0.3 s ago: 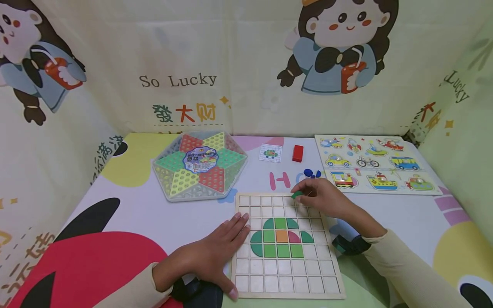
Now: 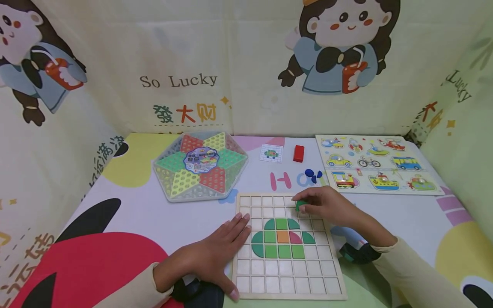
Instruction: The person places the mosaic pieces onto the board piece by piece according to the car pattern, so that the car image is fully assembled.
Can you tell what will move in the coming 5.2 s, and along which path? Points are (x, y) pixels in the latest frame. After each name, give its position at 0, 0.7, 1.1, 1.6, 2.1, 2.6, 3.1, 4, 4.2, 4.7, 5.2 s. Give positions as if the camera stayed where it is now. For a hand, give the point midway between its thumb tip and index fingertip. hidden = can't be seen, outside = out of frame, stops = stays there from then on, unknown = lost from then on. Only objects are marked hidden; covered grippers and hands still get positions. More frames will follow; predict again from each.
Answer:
green quarter-circle mosaic piece: (300, 205) (308, 241) (309, 250) stops
right hand: (297, 207) (306, 244) (309, 255) (304, 254) (306, 256) (310, 231) (315, 198) (314, 176) (312, 177) (314, 179) (312, 183)

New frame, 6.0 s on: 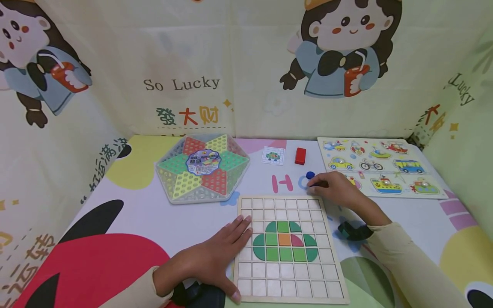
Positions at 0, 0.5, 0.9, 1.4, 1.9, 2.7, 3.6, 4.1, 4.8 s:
blue semicircle mosaic piece: (312, 191) (308, 197) (307, 209) (306, 210) (300, 219) (293, 249) (301, 269) stops
right hand: (311, 189) (308, 200) (305, 212) (302, 216) (298, 224) (291, 256) (296, 278) (296, 279) (297, 275)

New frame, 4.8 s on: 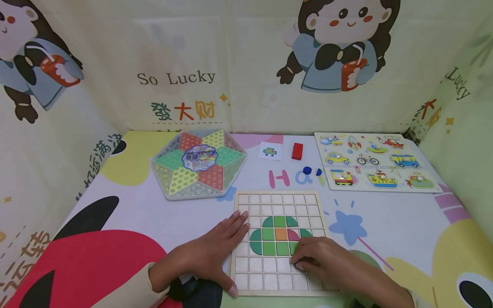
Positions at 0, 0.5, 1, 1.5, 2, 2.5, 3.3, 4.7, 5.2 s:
blue semicircle mosaic piece: (307, 172) (307, 172) (307, 172) (307, 172) (307, 172) (307, 171) (304, 172) (301, 184) (303, 194)
right hand: (294, 270) (295, 260) (307, 216) (313, 191) (312, 175) (311, 172) (307, 174) (303, 186) (305, 196)

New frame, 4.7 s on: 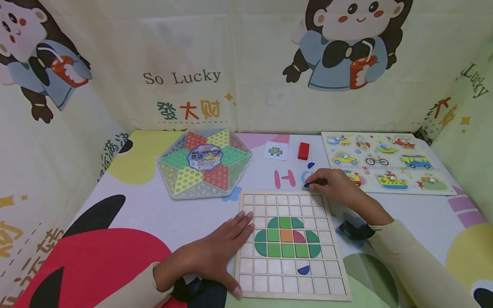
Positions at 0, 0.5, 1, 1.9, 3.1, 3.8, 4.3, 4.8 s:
blue semicircle mosaic piece: (307, 185) (308, 196) (305, 215) (302, 251) (300, 264) stops
right hand: (309, 187) (310, 198) (307, 216) (303, 255) (299, 268) (299, 240) (307, 208) (321, 180)

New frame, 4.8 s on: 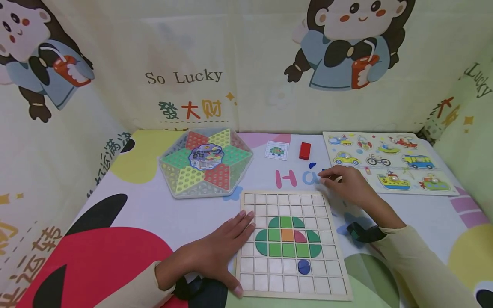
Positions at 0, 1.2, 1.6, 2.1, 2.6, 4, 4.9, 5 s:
blue semicircle mosaic piece: hidden (321, 173) hidden hidden hidden (297, 196) (282, 220) (283, 224)
right hand: (322, 180) (319, 175) (319, 178) (320, 176) (318, 180) (298, 199) (283, 225) (282, 228)

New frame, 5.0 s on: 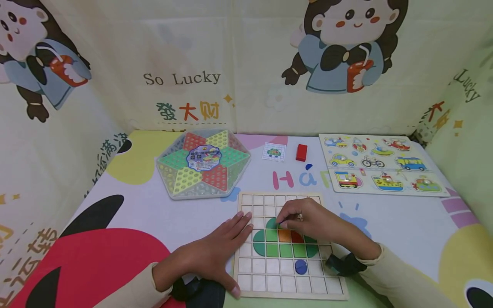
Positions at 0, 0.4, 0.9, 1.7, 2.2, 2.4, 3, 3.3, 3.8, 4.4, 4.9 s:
blue semicircle mosaic piece: (280, 224) (276, 236) (271, 253) (269, 268) (271, 267) stops
right hand: (279, 228) (274, 241) (268, 259) (265, 274) (267, 272) (268, 269) (284, 216) (293, 197) (309, 178) (313, 164) (307, 166)

